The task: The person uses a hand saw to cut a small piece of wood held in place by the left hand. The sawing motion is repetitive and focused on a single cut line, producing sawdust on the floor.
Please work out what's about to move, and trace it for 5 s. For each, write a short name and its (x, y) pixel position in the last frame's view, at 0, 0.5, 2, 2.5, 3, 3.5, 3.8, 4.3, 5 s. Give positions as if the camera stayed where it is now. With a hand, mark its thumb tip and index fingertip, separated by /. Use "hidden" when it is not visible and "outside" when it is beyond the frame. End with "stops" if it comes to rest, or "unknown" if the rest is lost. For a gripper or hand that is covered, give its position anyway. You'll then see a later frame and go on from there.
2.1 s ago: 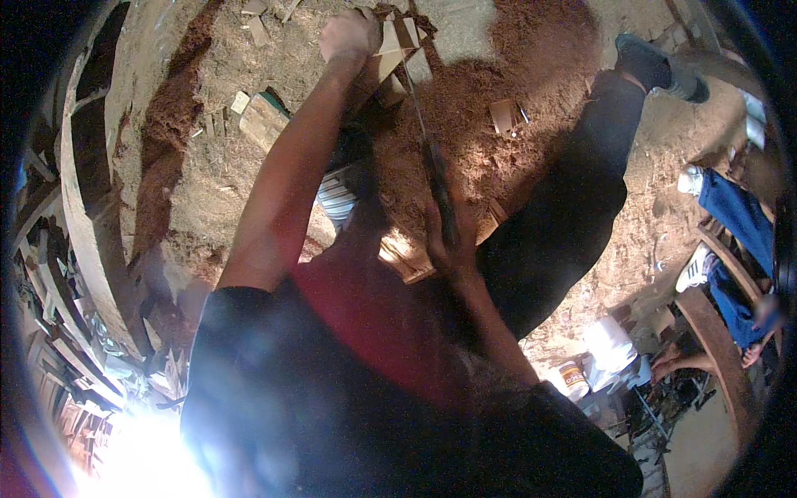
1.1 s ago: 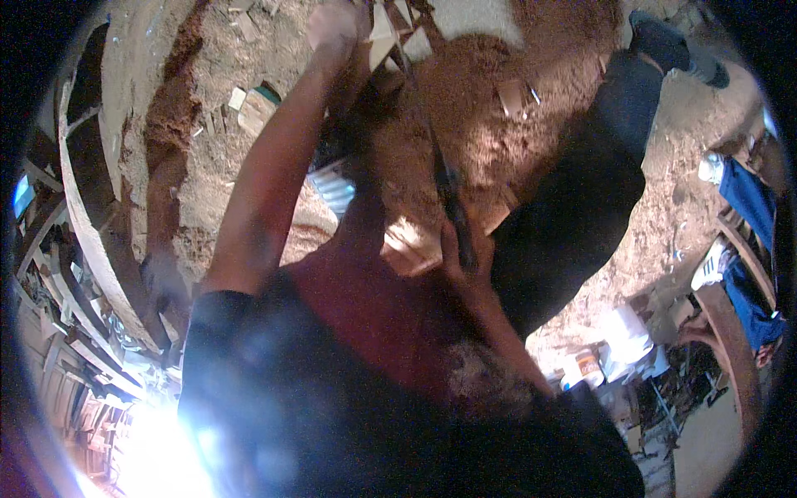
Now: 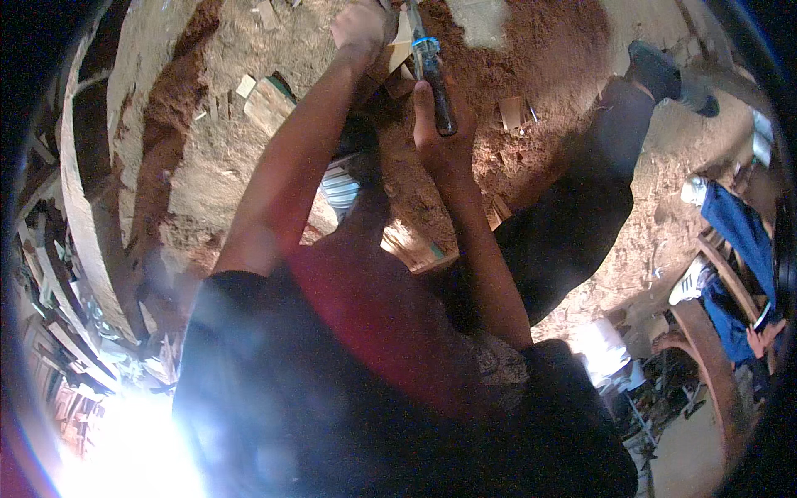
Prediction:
hand saw: (423, 44) (429, 53) (434, 145) (437, 138) (450, 180) (539, 144) (525, 143) (472, 137) (444, 133)
wooden plank: (394, 57) (388, 64) (388, 60) (389, 58) (398, 60) (386, 36) (384, 48) (379, 43) (387, 50)
left hand: (375, 5)/(364, 15) (381, 10)/(363, 19) outside/(360, 2) outside outside/(371, 11) (411, 23)/outside (396, 39)/(375, 18) (390, 11)/(367, 11) (378, 5)/(362, 14)
right hand: (423, 119)/(429, 102) (426, 126)/(434, 102) (436, 199)/(448, 172) (437, 176)/(449, 156) (455, 241)/(456, 222) (543, 259)/(542, 231) (532, 245)/(527, 218) (488, 228)/(482, 217) (461, 204)/(465, 182)

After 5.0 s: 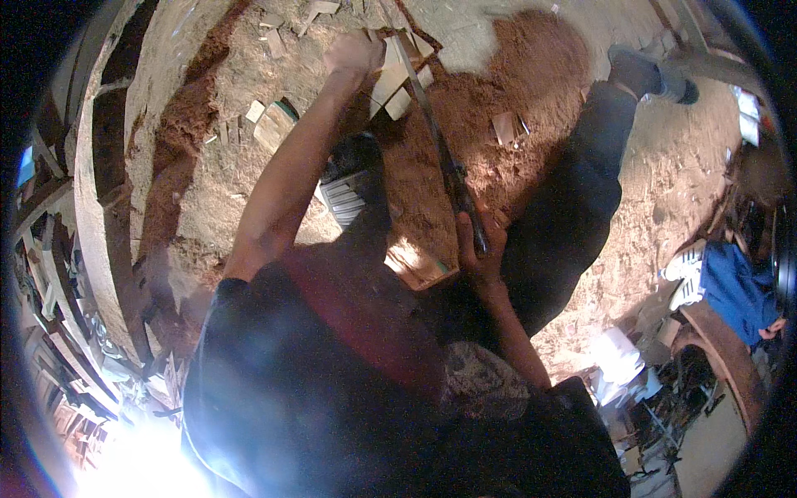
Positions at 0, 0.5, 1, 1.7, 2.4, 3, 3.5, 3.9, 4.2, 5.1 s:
hand saw: (443, 149) (417, 97) (422, 120) (422, 110) (433, 158) (420, 122) (425, 133) (421, 108) (407, 73) (416, 79)
right hand: (464, 215)/(466, 195) (437, 166)/(442, 152) (434, 183)/(436, 170) (436, 170)/(435, 166) (436, 198)/(445, 187) (432, 181)/(435, 164) (442, 198)/(442, 183) (429, 162)/(432, 158) (409, 129)/(417, 118) (421, 139)/(426, 134)

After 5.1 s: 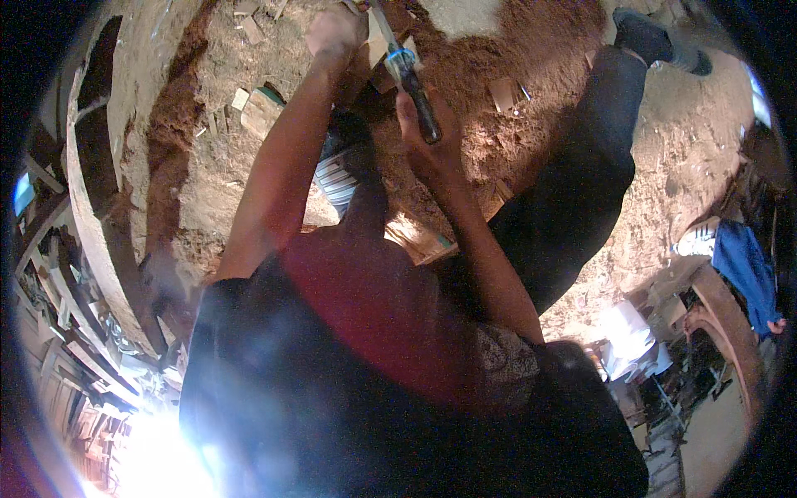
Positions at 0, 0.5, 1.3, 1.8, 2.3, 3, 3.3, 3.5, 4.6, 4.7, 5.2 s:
hand saw: (396, 52) (396, 46) (407, 85) (410, 98) (401, 81) (401, 95) (390, 103) (402, 113) (391, 97) stops
wooden plank: (367, 57) (375, 63) (376, 57) (380, 58) (353, 54) (351, 50) (354, 55) (367, 65) (349, 73) stops
left hand: (351, 14)/(343, 19) (361, 21)/(351, 23) (356, 10)/(347, 18) (370, 21)/(353, 22) (359, 28)/(331, 38) (346, 28)/(326, 32) (340, 35)/(323, 42) (364, 40)/(342, 50) (327, 59)/(315, 66) (333, 60)/(321, 65) (351, 47)/(337, 49)
right hand: (407, 115)/(413, 109) (395, 93)/(402, 95) (431, 151)/(433, 148) (420, 159)/(430, 138) (417, 145)/(424, 141) (426, 162)/(425, 167) (414, 170)/(416, 172) (427, 184)/(428, 189) (413, 158)/(417, 161) (413, 159)/(417, 161) (418, 155)/(414, 154)

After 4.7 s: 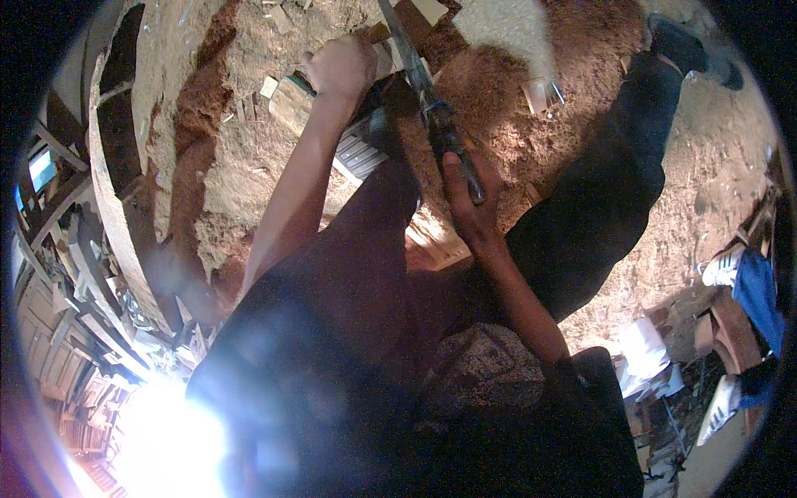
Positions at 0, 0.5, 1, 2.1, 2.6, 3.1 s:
hand saw: (421, 87) (422, 85) (427, 69) (412, 62) (442, 116) (428, 85)
wooden plank: (384, 62) (387, 63) (394, 50) (395, 43) stops
left hand: (366, 48)/(353, 53) (384, 36)/(369, 37) (372, 10)/(355, 28) (387, 12)/(367, 16) (381, 10)/(368, 16) (386, 16)/(378, 14)
right hand: (444, 153)/(448, 155) (449, 149)/(444, 147) (447, 131)/(446, 141) (428, 121)/(428, 123) (459, 178)/(464, 157) (441, 139)/(445, 117)

